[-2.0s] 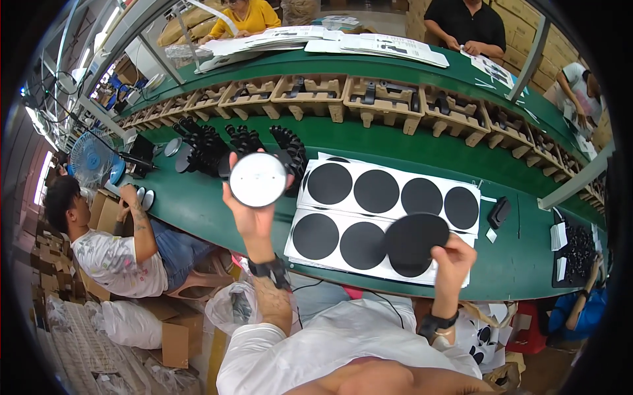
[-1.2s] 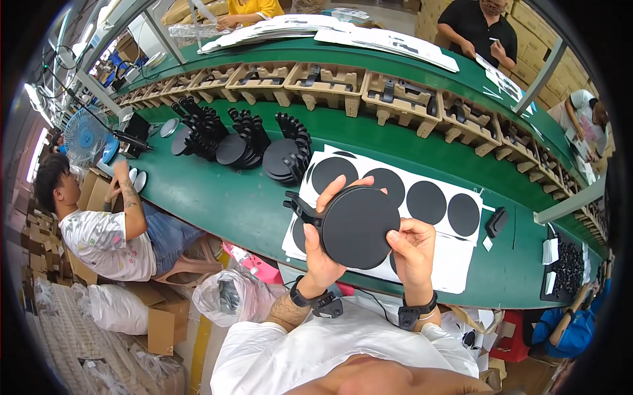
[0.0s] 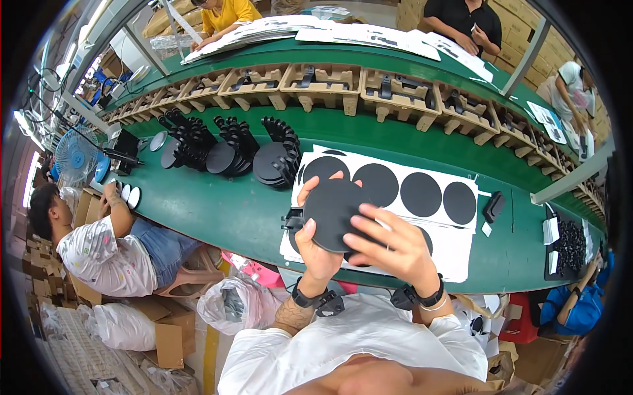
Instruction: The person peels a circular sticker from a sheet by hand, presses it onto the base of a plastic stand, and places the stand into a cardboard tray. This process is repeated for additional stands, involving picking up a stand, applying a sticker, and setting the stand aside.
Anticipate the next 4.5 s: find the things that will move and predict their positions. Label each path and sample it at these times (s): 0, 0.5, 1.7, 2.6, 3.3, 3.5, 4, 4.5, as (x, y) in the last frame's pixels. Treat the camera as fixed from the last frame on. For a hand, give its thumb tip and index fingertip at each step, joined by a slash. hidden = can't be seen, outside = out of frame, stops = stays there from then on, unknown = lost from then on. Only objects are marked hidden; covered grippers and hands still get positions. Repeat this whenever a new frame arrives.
black plastic stand with round base: (334, 215) (342, 104) (364, 71) (361, 66) (390, 75) hidden hidden hidden
black circular sticker: (335, 215) (344, 104) hidden hidden hidden hidden hidden hidden
left hand: (313, 223)/(315, 174) (344, 204)/(350, 194) (349, 212)/(342, 201) unknown
right hand: (361, 237)/(366, 219) (359, 101)/(361, 87) (371, 78)/(371, 76) (374, 74)/(373, 65) (403, 88)/(397, 71) (435, 131)/(428, 111) (446, 199)/(448, 173) (448, 200)/(443, 186)

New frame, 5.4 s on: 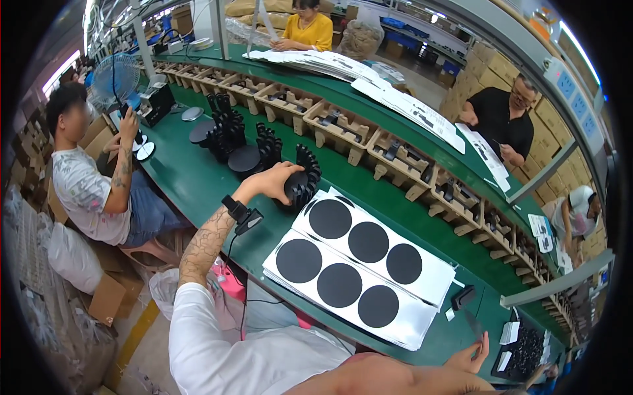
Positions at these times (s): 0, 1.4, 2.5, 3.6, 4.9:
black plastic stand with round base: (297, 186) (362, 254) (353, 240) hidden hidden
black circular sticker: (473, 324) hidden (347, 244) hidden hidden
black plastic stand with round base: hidden (291, 181) (291, 181) (291, 181) (341, 246)
left hand: (287, 201)/(302, 169) (316, 235)/(349, 211) (320, 253)/(332, 207) (293, 212)/(293, 180) (338, 257)/(340, 222)

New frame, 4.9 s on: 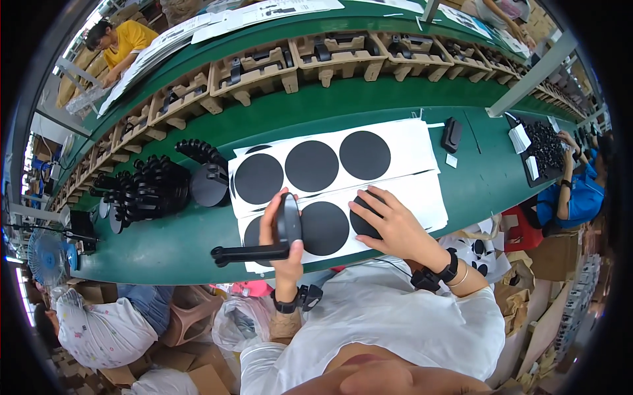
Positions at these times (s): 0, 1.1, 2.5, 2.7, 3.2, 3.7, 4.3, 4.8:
black plastic stand with round base: (288, 226) (288, 228) (309, 241) (309, 242) (308, 245) (288, 235) (244, 80) (243, 59)
black circular sticker: (370, 217) (370, 221) (315, 229) (315, 230) (314, 235) (288, 232) (249, 78) hidden
left hand: (295, 238)/(270, 195) (286, 238)/(265, 196) (246, 258)/(282, 184) (250, 259)/(283, 184) (304, 263)/(287, 189) (259, 252)/(260, 190) (307, 216)/(288, 187) (310, 222)/(293, 203)
right hand: (361, 238)/(353, 206) (368, 233)/(358, 218) (352, 228)/(358, 222) (350, 229)/(358, 223) (342, 226)/(354, 220) (337, 221)/(342, 192) (262, 76)/(254, 61) (246, 61)/(255, 55)

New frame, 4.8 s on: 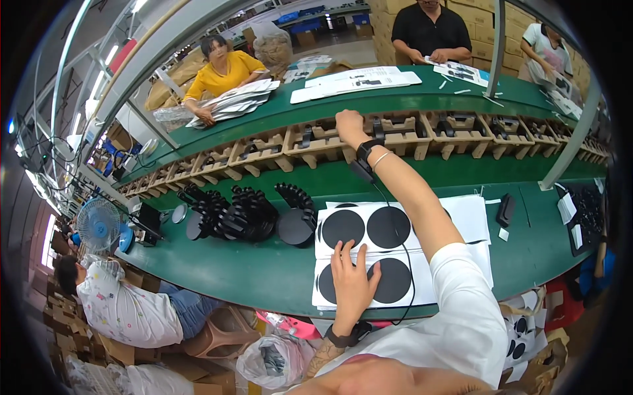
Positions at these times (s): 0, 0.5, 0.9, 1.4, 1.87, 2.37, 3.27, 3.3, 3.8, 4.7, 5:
black plastic stand with round base: (295, 226) (295, 226) (295, 226) (295, 226) (295, 226) (297, 226) (359, 263) (361, 263) (367, 266) (364, 270) (357, 267)
black circular sticker: (440, 220) (440, 220) (440, 220) (423, 233) (453, 228) (495, 235) (367, 274) (367, 273) (367, 269) (363, 272) (357, 266)
left hand: (376, 264)/(365, 247) (374, 257)/(361, 238) (369, 263)/(353, 244) (376, 275)/(356, 255) (393, 276)/(376, 254) (308, 240)/(294, 216) (299, 265)/(340, 224) (300, 267)/(341, 225) (304, 279)/(346, 229) (349, 286)/(348, 234) (339, 275)/(341, 232)
right hand: (337, 127)/(344, 123) (386, 202)/(382, 174) (410, 236)/(403, 209) (423, 238)/(411, 222) (464, 222)/(462, 209) (514, 237)/(516, 232) (399, 267)/(408, 267) (397, 268)/(405, 268) (396, 267)/(403, 269) (388, 267)/(397, 270) (390, 260)/(403, 253)

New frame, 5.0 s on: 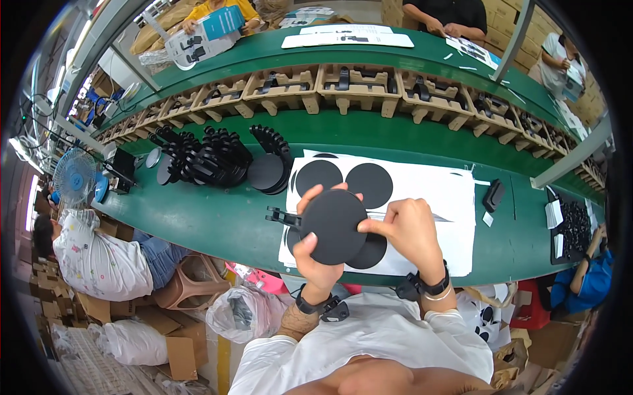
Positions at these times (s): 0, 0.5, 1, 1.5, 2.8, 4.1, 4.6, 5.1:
black plastic stand with round base: (333, 227) (331, 218) (321, 64) (324, 73) hidden hidden hidden hidden
black circular sticker: (334, 227) (338, 216) (327, 65) hidden hidden hidden hidden hidden
black plastic stand with round base: (265, 172) (265, 172) (265, 172) (265, 172) (265, 172) (267, 172) (321, 229) (345, 236)
black circular sticker: (370, 185) (370, 185) (370, 185) (370, 185) (370, 185) (438, 236) (353, 237) (351, 236)
left hand: (313, 234)/(320, 185) (320, 215)/(327, 185) (351, 215)/(330, 192) (350, 219)/(330, 196) (347, 220)/(328, 197) (274, 181)/(255, 159) (267, 221)/(325, 195) (290, 230)/(354, 203)
right hand: (371, 226)/(386, 221) (359, 237)/(352, 223) (332, 59)/(334, 45) (316, 98)/(328, 75) (354, 204)/(344, 184) (466, 237)/(468, 234) (379, 241)/(388, 242) (376, 240)/(383, 242)

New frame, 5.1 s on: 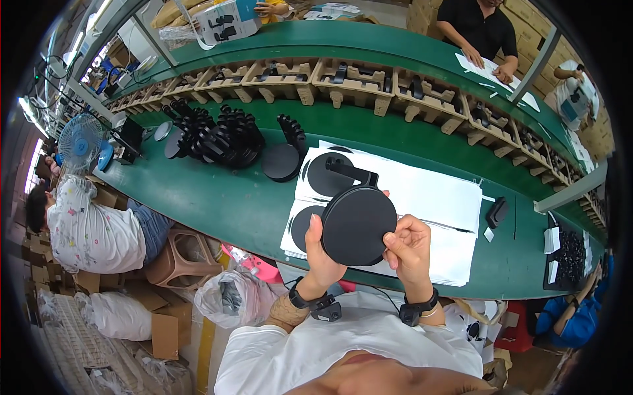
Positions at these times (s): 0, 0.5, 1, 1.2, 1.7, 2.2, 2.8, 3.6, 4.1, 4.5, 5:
black plastic stand with round base: (358, 224) (360, 225) (358, 221) (349, 216) (367, 220) (367, 218) (380, 174) (341, 74) hidden hidden hidden
black circular sticker: (360, 227) (361, 227) (360, 223) (346, 217) (371, 221) (371, 219) (380, 175) hidden hidden hidden hidden
left hand: (304, 212)/(369, 194) (334, 235)/(366, 205) (333, 233)/(368, 195) (298, 211)/(360, 184) (327, 224)/(365, 203) (344, 227)/(368, 200) (349, 200)/(348, 171) (347, 206)/(335, 180) (327, 201)/(317, 147) (319, 208)/(311, 152) (317, 209)/(321, 160)
right hand: (385, 234)/(392, 236) (388, 237)/(394, 238) (377, 222)/(390, 228) (381, 217)/(395, 216) (360, 211)/(384, 176) (374, 189)/(380, 165) (394, 183)/(391, 167) (334, 80)/(351, 70) (326, 135)/(320, 112) (324, 199)/(320, 165) (328, 202)/(324, 168)

